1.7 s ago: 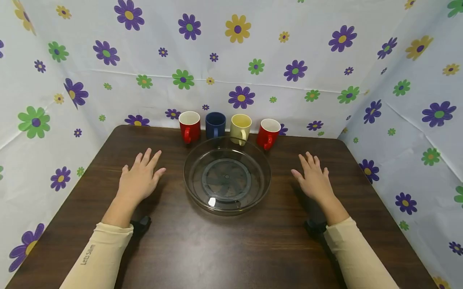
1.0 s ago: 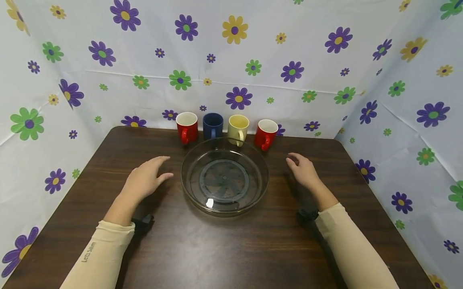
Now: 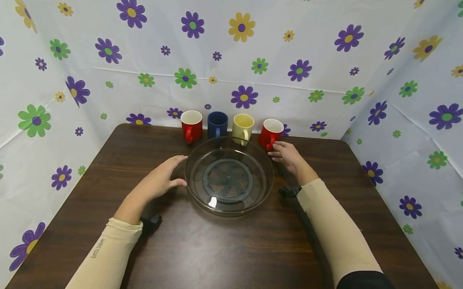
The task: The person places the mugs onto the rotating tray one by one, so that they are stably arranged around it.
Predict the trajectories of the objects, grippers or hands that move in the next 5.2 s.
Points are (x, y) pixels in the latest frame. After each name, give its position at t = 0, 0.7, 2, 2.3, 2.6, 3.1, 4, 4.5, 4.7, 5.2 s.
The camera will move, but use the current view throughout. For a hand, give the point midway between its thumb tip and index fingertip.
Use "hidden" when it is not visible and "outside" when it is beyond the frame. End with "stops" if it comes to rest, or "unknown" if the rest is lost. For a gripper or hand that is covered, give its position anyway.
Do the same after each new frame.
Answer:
red mug with white interior: (271, 133) (271, 133) (268, 133) (266, 132) (268, 132) (273, 130) (276, 124) (274, 122) stops
right hand: (274, 144) (269, 140) (270, 141) (270, 141) (272, 141) (277, 139) (282, 135) stops

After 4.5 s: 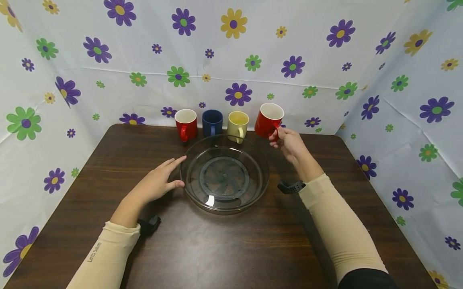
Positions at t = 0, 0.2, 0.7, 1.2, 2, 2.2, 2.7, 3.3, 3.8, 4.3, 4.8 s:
red mug with white interior: (268, 120) (268, 120) (265, 119) (260, 121) (249, 124) (246, 125) (240, 130) (233, 136) (228, 140) (225, 145) (223, 148)
right hand: (276, 130) (276, 130) (274, 130) (270, 133) (263, 136) (261, 138) (257, 141) (249, 146) (243, 149) (239, 153) (238, 154)

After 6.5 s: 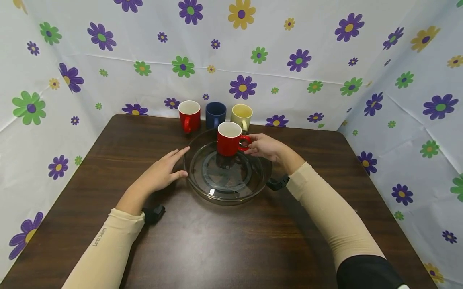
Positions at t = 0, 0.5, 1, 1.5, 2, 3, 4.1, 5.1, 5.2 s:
right hand: (246, 142) (246, 142) (248, 141) (255, 129) (251, 125) (247, 127) (253, 128) (256, 126) (256, 126)

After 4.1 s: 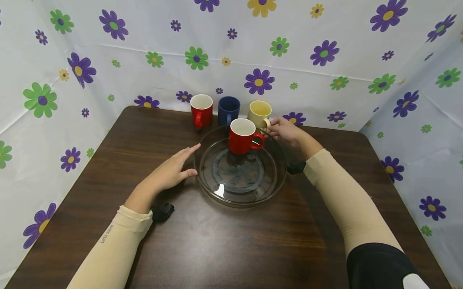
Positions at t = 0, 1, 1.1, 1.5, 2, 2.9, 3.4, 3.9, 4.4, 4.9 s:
yellow mug: (259, 114) (263, 115) (264, 115) (268, 114) (271, 113) (276, 110) (279, 107) (281, 108) (282, 113) (279, 119)
right hand: (268, 126) (272, 124) (272, 124) (278, 123) (283, 121) (290, 118) (294, 116) (297, 119) (299, 123) (297, 128)

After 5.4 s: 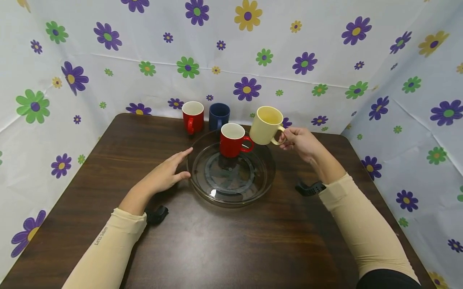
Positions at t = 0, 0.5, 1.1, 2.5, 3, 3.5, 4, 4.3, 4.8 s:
yellow mug: (265, 125) (265, 127) (265, 132) (255, 145) (252, 150) (250, 151) (250, 154) stops
right hand: (283, 135) (284, 137) (284, 142) (274, 154) (271, 159) (269, 160) (266, 161) (266, 162) (259, 166)

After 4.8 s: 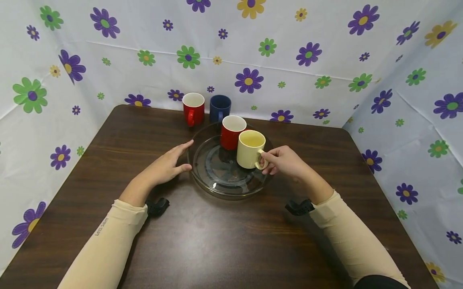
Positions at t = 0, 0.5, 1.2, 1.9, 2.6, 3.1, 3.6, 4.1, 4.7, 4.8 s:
right hand: (262, 160) (257, 164) (256, 165) (258, 163) (254, 163) (254, 163) (262, 152) (251, 120) (234, 122) (233, 122)

